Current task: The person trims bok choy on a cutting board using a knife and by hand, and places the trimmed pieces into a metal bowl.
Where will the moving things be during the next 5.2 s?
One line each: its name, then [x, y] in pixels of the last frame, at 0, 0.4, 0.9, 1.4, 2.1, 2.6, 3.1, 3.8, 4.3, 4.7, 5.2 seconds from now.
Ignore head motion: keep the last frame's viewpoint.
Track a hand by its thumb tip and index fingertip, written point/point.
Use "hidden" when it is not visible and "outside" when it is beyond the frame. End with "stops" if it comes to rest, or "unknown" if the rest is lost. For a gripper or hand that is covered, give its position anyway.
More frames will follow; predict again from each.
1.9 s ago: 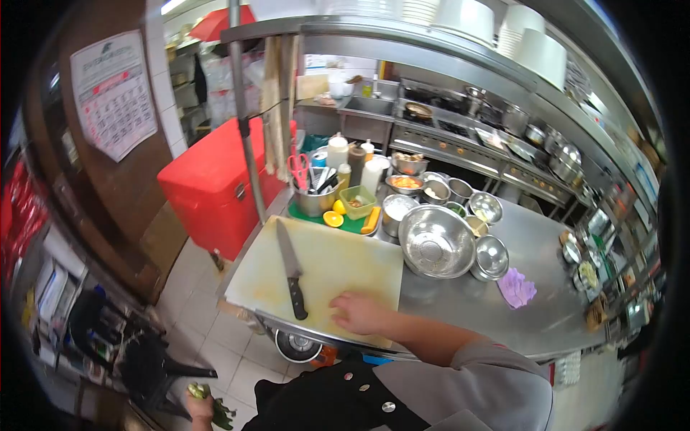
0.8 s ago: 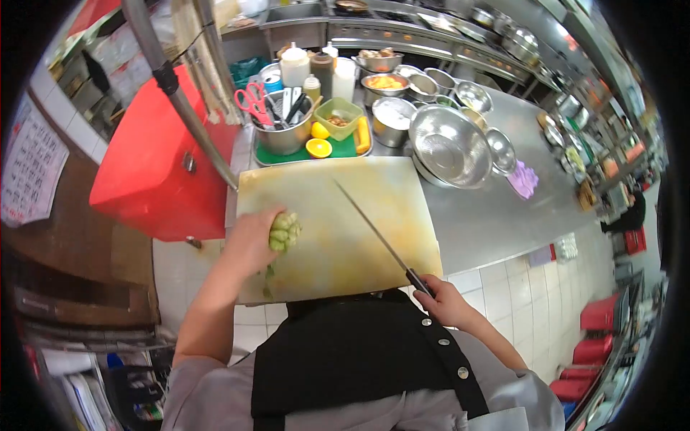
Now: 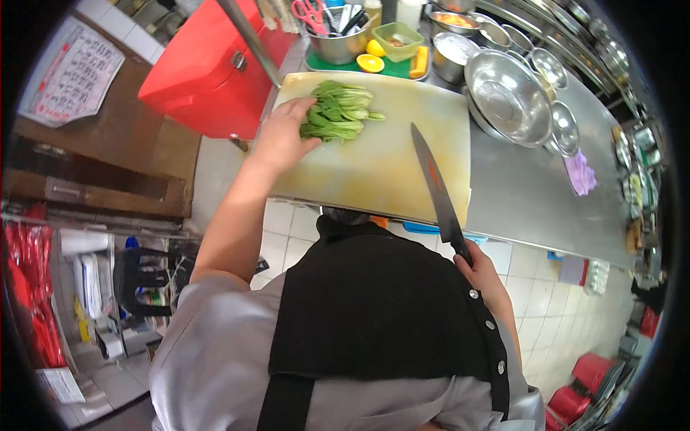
black-handled chef's knife: [441, 197] [442, 187] [442, 200] [439, 191] [436, 154] [445, 146] [445, 146] [445, 146] [435, 160] [433, 187] [441, 216]
large steel colander bowl: [509, 97] [509, 97] [509, 97] [509, 97] [509, 97] [512, 121] [521, 157] [504, 95] stops
thin red pepper strip: [433, 172] [433, 162] [441, 169] [427, 158] [444, 65] [429, 50] hidden hidden hidden hidden hidden
small bok choy head: hidden hidden hidden hidden hidden hidden hidden hidden hidden [334, 71] [395, 155]
left hand: [313, 138]/[310, 99] [300, 136]/[294, 122] [350, 106]/[352, 94] [415, 152]/[428, 145] [432, 65]/[431, 63] [425, 50]/[421, 49] [521, 55]/[517, 56] [335, 53]/[337, 55] [348, 128]/[348, 118] [329, 48]/[344, 44] [395, 144]/[415, 145]
right hand: [456, 257]/[458, 241] [459, 250]/[461, 230] [452, 243]/[445, 245] [453, 233]/[454, 231] [469, 182]/[474, 179] [526, 166]/[519, 170] [533, 206]/[526, 205] [486, 182]/[491, 171] [453, 216]/[460, 194] [439, 252]/[447, 234] [431, 266]/[441, 256]

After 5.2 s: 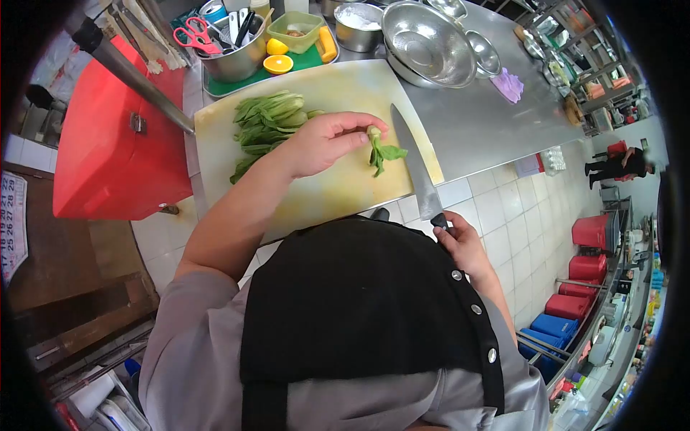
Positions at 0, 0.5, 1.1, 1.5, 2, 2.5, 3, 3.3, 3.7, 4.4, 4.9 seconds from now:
black-handled chef's knife: [423, 183] [433, 159] [391, 162] [374, 165] [371, 167] [400, 148] [419, 144] [412, 141] [405, 145] stops
small bok choy head: [379, 150] [346, 165] [348, 189] [352, 198] [351, 197] [354, 180] [247, 61] [235, 109] [209, 129] stops
small bok choy head: hidden hidden hidden hidden hidden hidden hidden hidden hidden [300, 165] [316, 178]
left hand: [364, 137]/[382, 130] [356, 131]/[367, 136] [377, 155]/[386, 155] [386, 170]/[395, 164] [384, 174]/[395, 167] [372, 168]/[385, 159] [246, 69]/[251, 52] [231, 113]/[234, 103] [284, 148]/[286, 137] [314, 134]/[328, 120] [336, 142]/[341, 144]
right hand: [436, 232]/[439, 219] [441, 217]/[449, 202] [429, 220]/[436, 198] [426, 221]/[432, 199] [428, 221]/[433, 199] [433, 214]/[440, 193] [435, 216]/[441, 198] [432, 215]/[437, 196] [424, 213]/[428, 193] stops

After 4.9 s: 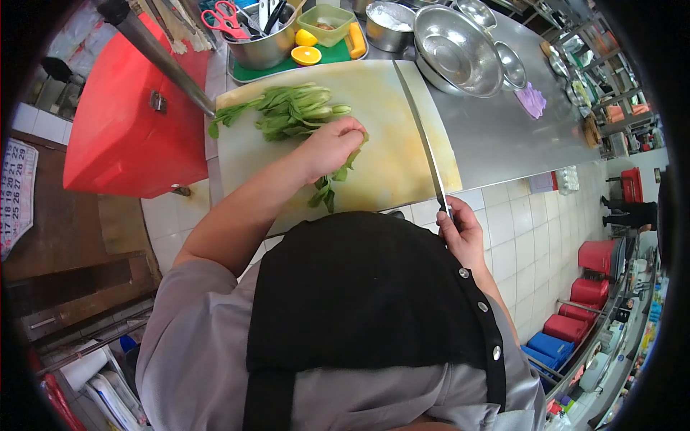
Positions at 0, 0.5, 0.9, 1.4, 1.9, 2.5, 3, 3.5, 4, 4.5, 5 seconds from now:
black-handled chef's knife: [427, 149] [412, 151] [378, 164] [373, 163] [417, 146] [428, 149] [426, 148] [425, 151] stops
small bok choy head: [337, 172] [358, 177] [404, 163] [406, 163] [365, 171] [359, 153] [356, 156] [342, 161] [341, 169] [349, 174] [321, 198]
left hand: [361, 139]/[365, 142] [382, 159]/[391, 149] [389, 180]/[399, 166] [393, 179]/[403, 169] [378, 155]/[392, 150] [360, 109]/[362, 116] [359, 110]/[372, 109] [353, 118]/[376, 115] [357, 135]/[372, 132] [365, 147]/[377, 141] [371, 161]/[372, 161]

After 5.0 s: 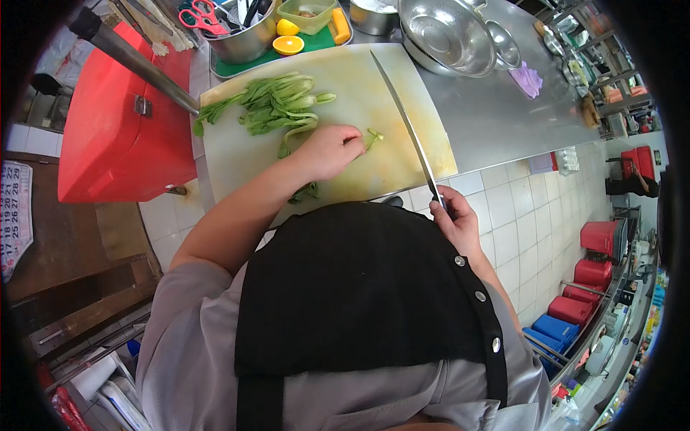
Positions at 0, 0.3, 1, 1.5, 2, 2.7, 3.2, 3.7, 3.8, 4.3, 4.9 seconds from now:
black-handled chef's knife: [414, 138] [389, 142] [370, 151] [395, 133] [399, 129] [401, 128] [401, 132] [349, 152] stops
small bok choy head: [307, 191] [346, 156] [382, 146] [324, 134] [238, 90] [214, 120] stops
small bok choy head: hidden hidden hidden hidden hidden [317, 122] [324, 136] [370, 141] stops
left hand: [359, 148]/[361, 148] [368, 153]/[373, 147] [381, 163]/[385, 160] [334, 145]/[346, 136] [253, 93]/[252, 77] [316, 106]/[331, 114] [335, 112]/[344, 119] [358, 155]/[370, 141] [359, 156]/[371, 141] [359, 160]/[374, 142] [353, 153]/[365, 139]
right hand: [431, 205]/[433, 190] [427, 209]/[430, 187] [425, 209]/[428, 184] [430, 207]/[433, 186] [429, 205]/[432, 185] [427, 202]/[430, 184] [427, 206]/[430, 186] [421, 203]/[423, 178] stops

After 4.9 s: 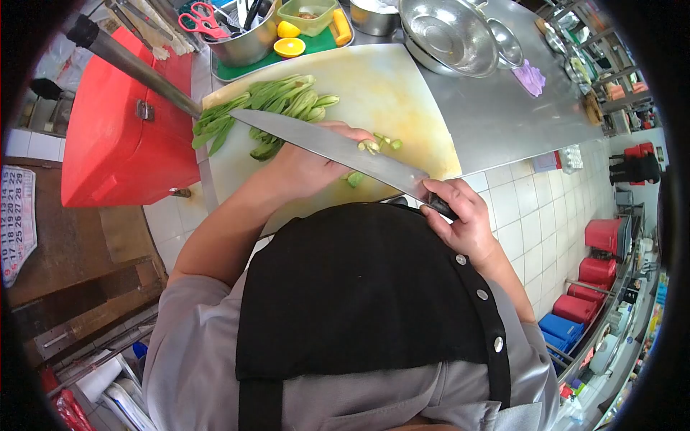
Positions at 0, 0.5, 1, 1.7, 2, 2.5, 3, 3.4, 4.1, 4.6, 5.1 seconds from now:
black-handled chef's knife: [354, 156] [357, 153] [404, 126] [400, 129] [406, 130] [406, 131] [351, 149] [345, 153] [342, 158] [353, 154] [341, 159]
small bok choy head: [370, 147] [355, 167] [214, 90] [231, 121] stops
large leafy bok choy head: hidden hidden hidden hidden hidden [311, 132] [359, 180] [356, 189] [351, 198] [355, 191] [358, 185]
left hand: [356, 157]/[368, 143] [354, 157]/[366, 144] [220, 95]/[218, 75] [301, 103]/[294, 98] [312, 123]/[311, 106] [293, 92]/[317, 91] [382, 157]/[393, 159] [382, 167]/[378, 183] [367, 174]/[376, 161] [373, 174]/[386, 156] [371, 171]/[377, 152]

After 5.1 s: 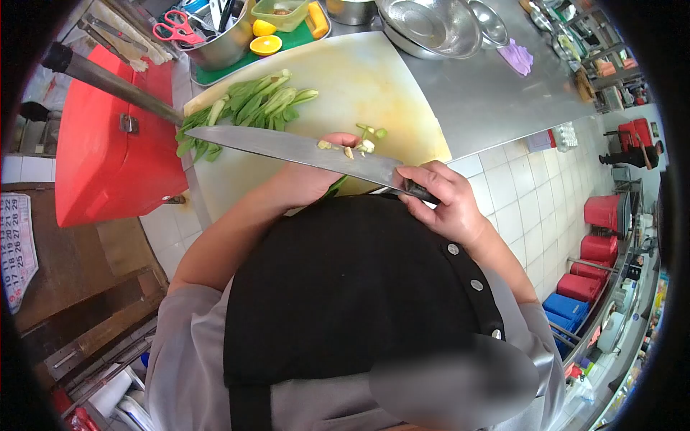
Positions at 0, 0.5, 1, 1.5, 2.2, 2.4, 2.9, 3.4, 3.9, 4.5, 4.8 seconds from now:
black-handled chef's knife: [321, 154] [328, 148] [327, 146] [321, 150] [381, 115] [385, 115] [348, 141] [341, 144] [378, 128] [386, 118] [393, 114]
large leafy bok choy head: [342, 179] [342, 180] [335, 181] [342, 180] [311, 154] [321, 154] [329, 167] [327, 180] [299, 169] [303, 138] [325, 128]
left hand: [354, 164]/[359, 143] [353, 163]/[367, 148] [357, 157]/[365, 142] [356, 162]/[362, 143] [313, 115]/[333, 119] [322, 120]/[338, 118] [345, 154]/[345, 131] [353, 160]/[361, 138] [313, 144]/[323, 126] [304, 108]/[307, 91] [302, 103]/[302, 89]
right hand: [406, 197]/[403, 171] [410, 195]/[407, 169] [410, 194]/[406, 167] [406, 195]/[404, 168] [418, 185]/[419, 165] [419, 187]/[420, 168] [412, 191]/[413, 167] [412, 191]/[413, 166] [425, 192]/[426, 169] stops

